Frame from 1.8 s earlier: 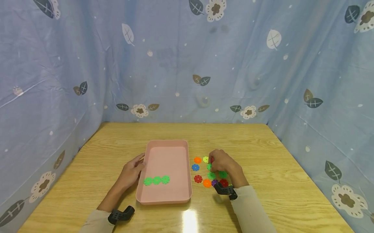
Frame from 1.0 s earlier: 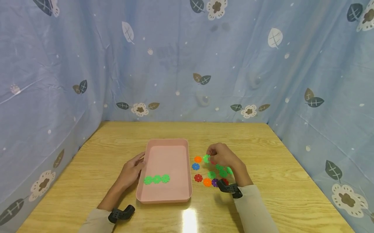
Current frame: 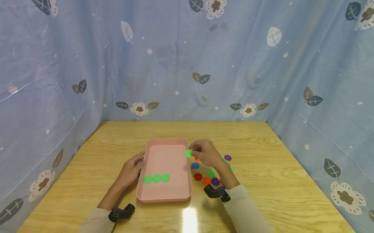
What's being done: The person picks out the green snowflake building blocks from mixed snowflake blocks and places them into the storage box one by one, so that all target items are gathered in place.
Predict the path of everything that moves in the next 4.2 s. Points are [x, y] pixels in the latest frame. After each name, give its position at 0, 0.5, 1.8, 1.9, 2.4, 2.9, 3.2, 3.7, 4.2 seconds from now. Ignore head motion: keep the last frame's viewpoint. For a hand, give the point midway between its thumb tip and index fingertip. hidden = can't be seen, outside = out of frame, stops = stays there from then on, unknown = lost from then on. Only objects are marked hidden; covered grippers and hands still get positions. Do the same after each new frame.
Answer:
green snowflake block: [189, 153] [181, 159] [175, 177] stops
right hand: [191, 152] [182, 158] [178, 175] [178, 175] [177, 176] [177, 172] [183, 162] [201, 159] [208, 168]

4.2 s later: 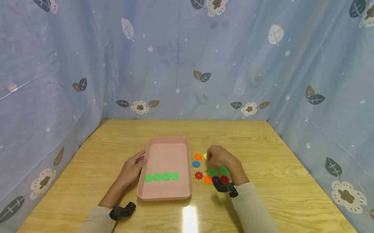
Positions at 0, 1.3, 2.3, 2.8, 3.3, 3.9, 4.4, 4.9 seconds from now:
green snowflake block: [212, 172] [210, 167] [210, 165] [206, 160] [196, 158] [185, 166] [182, 172] [183, 174]
right hand: [208, 167] [209, 168] [211, 165] [208, 160] [198, 158] [186, 165] [183, 171] [184, 173]

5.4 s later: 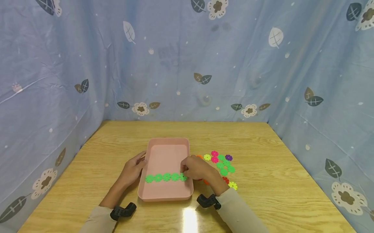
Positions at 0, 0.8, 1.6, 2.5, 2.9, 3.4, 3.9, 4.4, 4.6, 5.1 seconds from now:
green snowflake block: [221, 158] [221, 158] [221, 158] [221, 158] [221, 158] [220, 158] [220, 154] [211, 146] [203, 146] [181, 153]
right hand: [184, 175] [181, 176] [182, 171] [210, 151] [220, 154] [221, 159] [223, 153] [213, 144] [205, 144] [182, 151]

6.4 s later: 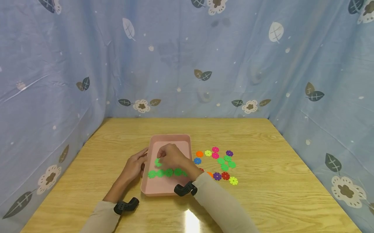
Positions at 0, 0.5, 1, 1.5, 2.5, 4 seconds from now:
right hand: [159, 161] [158, 163] [157, 165] [156, 166] [159, 169] [163, 166]

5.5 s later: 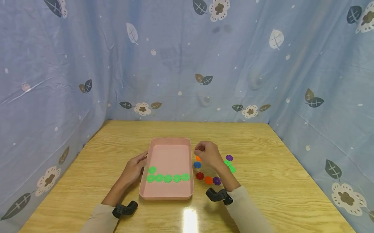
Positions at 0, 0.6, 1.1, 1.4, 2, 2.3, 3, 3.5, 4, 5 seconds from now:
green snowflake block: [227, 163] [227, 163] [227, 163] [227, 163] [226, 161] [226, 160] [223, 157] [222, 153] [222, 152] [211, 150]
right hand: [195, 152] [210, 150] [224, 156] [229, 160] [228, 164] [229, 162] [228, 156] [226, 153] [225, 153] [214, 152]

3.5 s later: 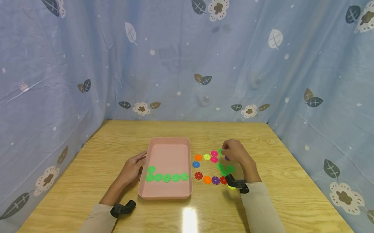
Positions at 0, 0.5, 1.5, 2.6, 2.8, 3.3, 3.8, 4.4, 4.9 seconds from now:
green snowflake block: [220, 152] [220, 151] [209, 149] [180, 149] [175, 152] [167, 157] [163, 163] [161, 167] [160, 168]
right hand: [225, 153] [223, 152] [213, 152] [180, 148] [176, 151] [169, 157] [164, 161] [162, 165] [163, 167]

